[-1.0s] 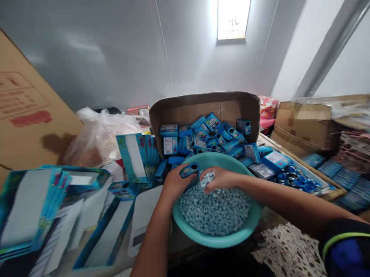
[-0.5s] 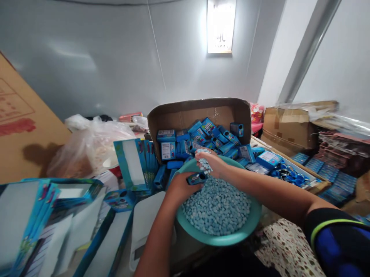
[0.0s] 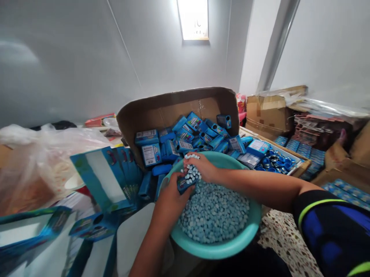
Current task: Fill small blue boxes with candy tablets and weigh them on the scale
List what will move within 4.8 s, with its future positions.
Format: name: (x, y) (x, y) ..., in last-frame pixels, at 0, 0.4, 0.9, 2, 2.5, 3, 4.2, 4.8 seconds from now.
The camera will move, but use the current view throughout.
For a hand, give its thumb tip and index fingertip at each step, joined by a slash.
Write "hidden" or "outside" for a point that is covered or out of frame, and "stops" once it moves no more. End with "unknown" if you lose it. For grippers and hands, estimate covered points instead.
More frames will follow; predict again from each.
left hand: (190, 186)/(184, 176) (193, 188)/(194, 179) (191, 186)/(191, 187) (190, 183)/(186, 179) (188, 182)/(183, 180) (188, 184)/(184, 181) (185, 187)/(190, 180) (186, 186)/(188, 180)
right hand: (183, 162)/(186, 160) (184, 157)/(189, 162) (186, 156)/(187, 164) (184, 152)/(185, 165) (178, 159)/(184, 170) (179, 161)/(182, 170) (183, 153)/(182, 169) (184, 154)/(180, 169)

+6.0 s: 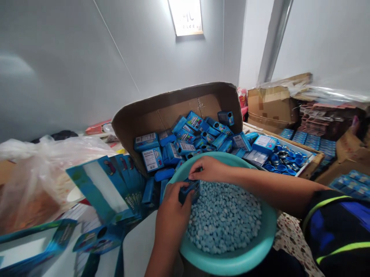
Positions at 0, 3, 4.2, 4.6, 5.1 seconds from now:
small blue candy box: (189, 192) (178, 185) (186, 186) (191, 193) (192, 195)
handful of pale blue candy tablets: hidden hidden (201, 198) (201, 167) (197, 169)
left hand: (190, 190)/(189, 186) (176, 185)/(169, 175) (187, 195)/(182, 198) (193, 199)/(188, 199) (193, 199)/(188, 199)
right hand: (188, 177)/(191, 181) (203, 227)/(192, 208) (208, 214)/(202, 208) (190, 173)/(192, 165) (186, 170)/(189, 163)

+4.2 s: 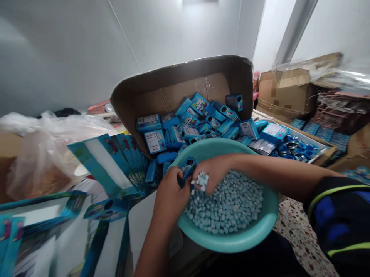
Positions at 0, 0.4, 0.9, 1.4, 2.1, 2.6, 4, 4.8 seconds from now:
small blue candy box: (187, 169) (192, 177) (192, 178) (192, 179) (192, 178) (192, 176) (184, 168) (186, 171)
handful of pale blue candy tablets: (201, 182) (203, 151) (199, 154) (197, 158) (197, 160) (194, 163) hidden hidden
left hand: (187, 178)/(182, 180) (193, 182)/(188, 181) (193, 182)/(188, 182) (193, 183)/(190, 181) (192, 181)/(195, 171) (192, 181)/(192, 170) (179, 173)/(169, 172) (183, 175)/(174, 178)
right hand: (207, 197)/(202, 191) (192, 156)/(193, 149) (187, 154)/(191, 147) (186, 157)/(190, 150) (183, 155)/(189, 155) (183, 150)/(188, 158) (187, 142)/(182, 154) (184, 150)/(184, 165)

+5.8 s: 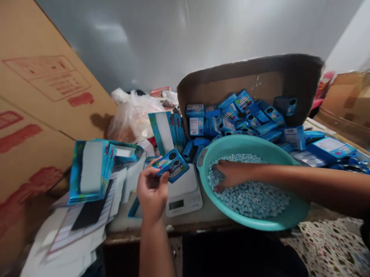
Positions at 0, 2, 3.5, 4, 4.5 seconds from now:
small blue candy box: (172, 166) (183, 164) (178, 176) stops
left hand: (170, 170)/(160, 171) (189, 165)/(184, 155) (143, 180)/(144, 168) (145, 183)/(143, 175) (142, 176)/(145, 174)
right hand: (216, 193)/(211, 173) (210, 147)/(205, 158) (225, 184)/(221, 181) (225, 182)/(223, 182) (227, 176)/(228, 180)

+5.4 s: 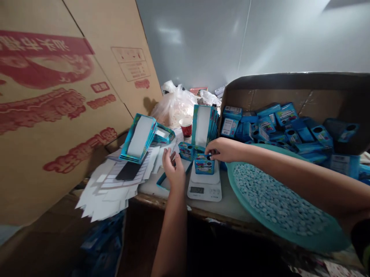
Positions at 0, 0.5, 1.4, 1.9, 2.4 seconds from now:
small blue candy box: (204, 165) (204, 165) (203, 160) (193, 156) (184, 153)
left hand: (177, 153)/(171, 148) (178, 154)/(176, 151) (216, 163)/(202, 153) unknown

